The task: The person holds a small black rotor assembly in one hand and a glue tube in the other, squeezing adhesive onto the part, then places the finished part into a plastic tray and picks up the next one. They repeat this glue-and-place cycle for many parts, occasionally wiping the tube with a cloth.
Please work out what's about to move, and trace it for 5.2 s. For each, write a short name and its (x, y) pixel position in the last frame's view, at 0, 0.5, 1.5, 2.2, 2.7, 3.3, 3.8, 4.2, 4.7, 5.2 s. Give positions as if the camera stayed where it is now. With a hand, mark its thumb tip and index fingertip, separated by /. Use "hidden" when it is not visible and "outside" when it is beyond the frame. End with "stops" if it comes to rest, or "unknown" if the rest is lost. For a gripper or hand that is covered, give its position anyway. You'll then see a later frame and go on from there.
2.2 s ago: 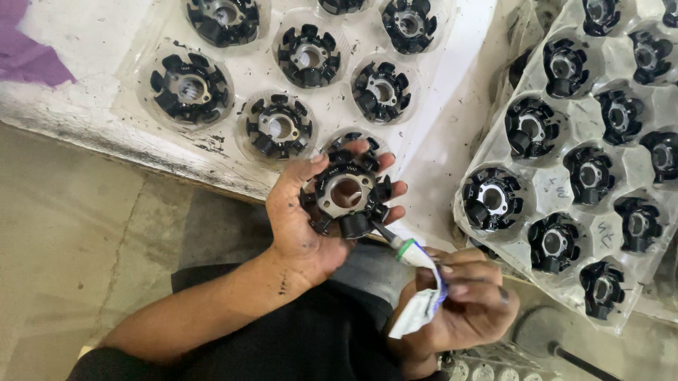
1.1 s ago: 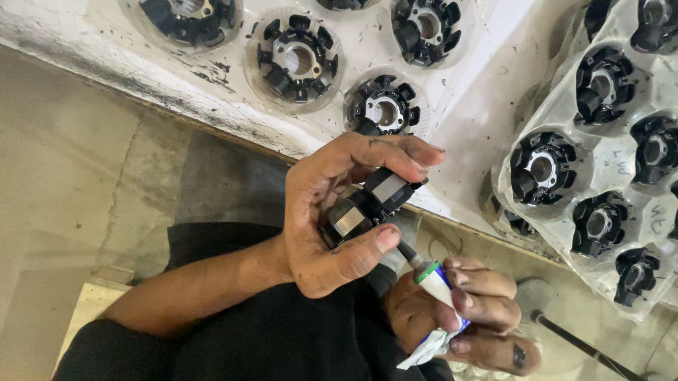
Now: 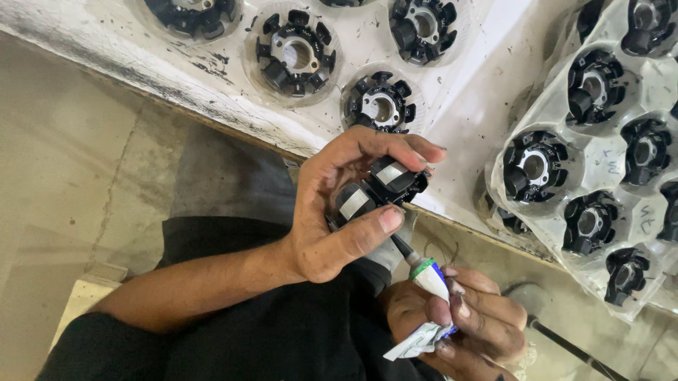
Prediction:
glue tube: (432, 293) (466, 297) (402, 116) (212, 94) outside (12, 41) (44, 72) (75, 86) (48, 111) (96, 157)
black rotor assembly: (376, 193) (361, 106) hidden outside stops
left hand: (390, 217)/(407, 170) (360, 73)/(385, 50) outside outside outside outside outside outside outside outside
right hand: (442, 298)/(457, 335) (482, 298)/(493, 326) (402, 101)/(417, 110) (210, 72)/(213, 58) outside outside/(10, 22) (28, 63)/(35, 58) (44, 73)/(56, 79) (85, 131)/(77, 112) (171, 146)/(146, 133)

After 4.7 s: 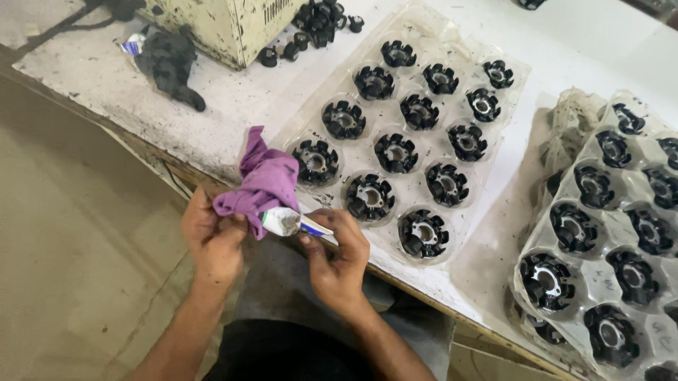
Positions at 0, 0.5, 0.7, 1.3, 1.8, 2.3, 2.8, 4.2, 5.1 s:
glue tube: (291, 223) (323, 251) (336, 259) (336, 256) (350, 263) (342, 273) (335, 266) (390, 286) (511, 278)
purple cloth: (263, 185) (297, 195) (316, 204) (320, 208) (324, 218) (322, 219) (317, 217) (329, 221) (302, 165)
left hand: (246, 215)/(235, 206) (286, 203)/(279, 197) (309, 214)/(305, 208) (321, 215)/(314, 207) (330, 238)/(325, 230) (330, 240)/(321, 237) (315, 244)/(306, 236) (337, 269)/(329, 256) (315, 113)/(323, 95)
right hand: (304, 236)/(309, 224) (361, 248)/(340, 239) (336, 263)/(327, 271) (332, 262)/(330, 281) (335, 270)/(331, 271) (340, 273)/(329, 283) (332, 270)/(331, 279) (381, 267)/(397, 280) (500, 264)/(529, 282)

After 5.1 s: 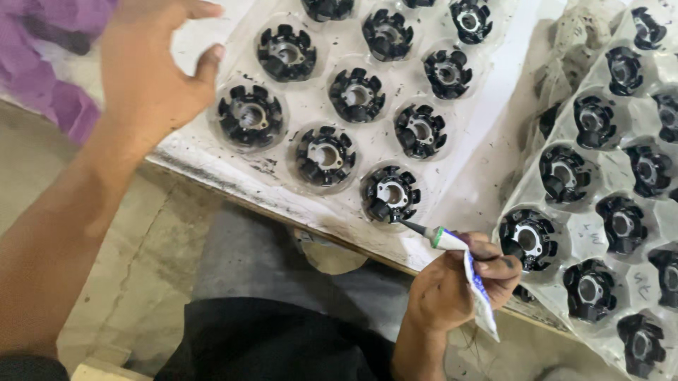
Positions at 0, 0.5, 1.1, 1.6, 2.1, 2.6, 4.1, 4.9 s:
glue tube: (466, 265) (495, 257) (559, 302) (485, 355) (462, 364) (462, 360) (478, 366) (484, 362)
black rotor assembly: (447, 73) (463, 63) (465, 158) (399, 246) (400, 259) (398, 254) (415, 270) (411, 265)
left hand: (201, 59)/(203, 30) (467, 77)/(452, 67) (490, 171)/(489, 118) (379, 222)/(420, 218) (385, 233)/(424, 234) (384, 228)/(423, 228) (434, 294)/(439, 249) (421, 266)/(432, 237)
right hand: (454, 249)/(486, 268) (490, 240)/(508, 260) (559, 295)/(574, 315) (491, 332)/(524, 375) (459, 351)/outside (457, 340)/outside (479, 357)/outside (495, 355)/outside

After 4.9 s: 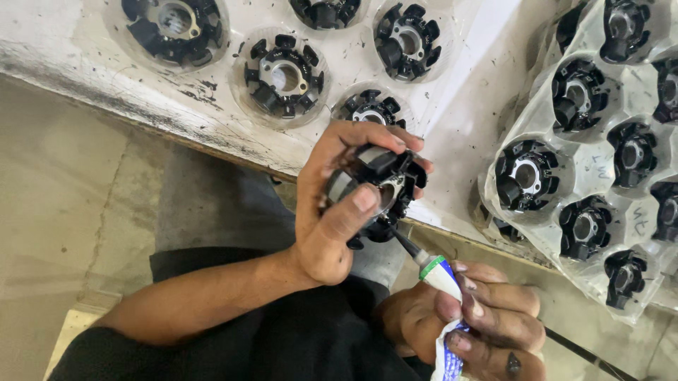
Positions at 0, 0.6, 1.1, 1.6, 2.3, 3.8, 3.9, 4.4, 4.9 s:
glue tube: (447, 298) (496, 244) (452, 159) (447, 140) (458, 150) (448, 233) (453, 229) (467, 212) (479, 237)
black rotor assembly: (373, 194) (374, 57) outside outside stops
black rotor assembly: outside outside outside outside outside (382, 124) (385, 120) (389, 110) (412, 105)
left hand: (368, 188)/(390, 152) outside/(411, 0) outside outside outside (347, 57)/(414, 61) (351, 54)/(416, 58) (360, 44)/(420, 48) (431, 87)/(452, 49)
right hand: (461, 292)/(482, 335) (504, 252)/(513, 261) (454, 138)/(469, 163) (431, 148)/(457, 153) (457, 141)/(464, 157) (439, 201)/(465, 244) (449, 196)/(472, 241) (460, 181)/(494, 222) (500, 230)/(512, 258)

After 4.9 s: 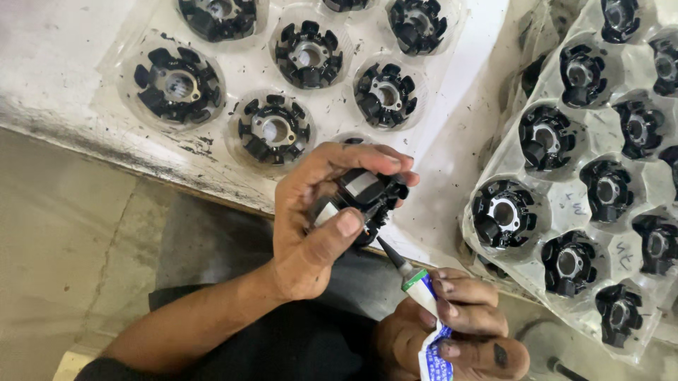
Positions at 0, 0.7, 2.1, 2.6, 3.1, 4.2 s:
glue tube: (430, 315) (425, 318) (413, 229) (381, 212) (390, 207) (407, 341)
black rotor assembly: (360, 203) (368, 220) outside outside stops
black rotor assembly: outside outside outside outside outside (325, 224)
left hand: (354, 215)/(380, 171) (357, 234)/(385, 198) outside unknown
right hand: (445, 311)/(461, 335) (411, 348)/(431, 351) (406, 218)/(421, 237) (386, 223)/(399, 216) (392, 219)/(398, 207) (386, 330)/(427, 363)

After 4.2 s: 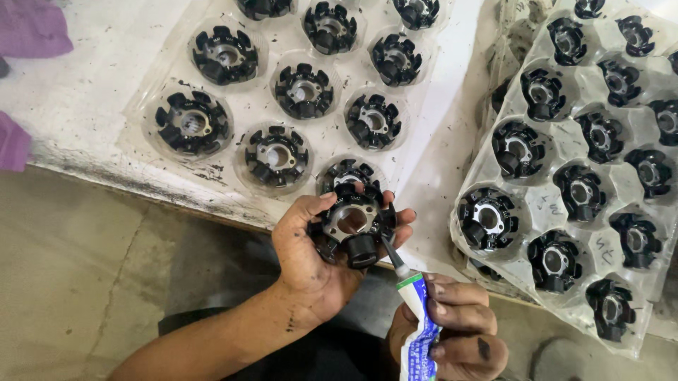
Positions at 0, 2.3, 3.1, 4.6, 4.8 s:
glue tube: (418, 317) (404, 218) (404, 214) outside outside
black rotor assembly: (353, 222) hidden hidden outside outside
right hand: (401, 309)/(436, 335) (397, 222)/(415, 220) (398, 218)/(416, 227) outside outside

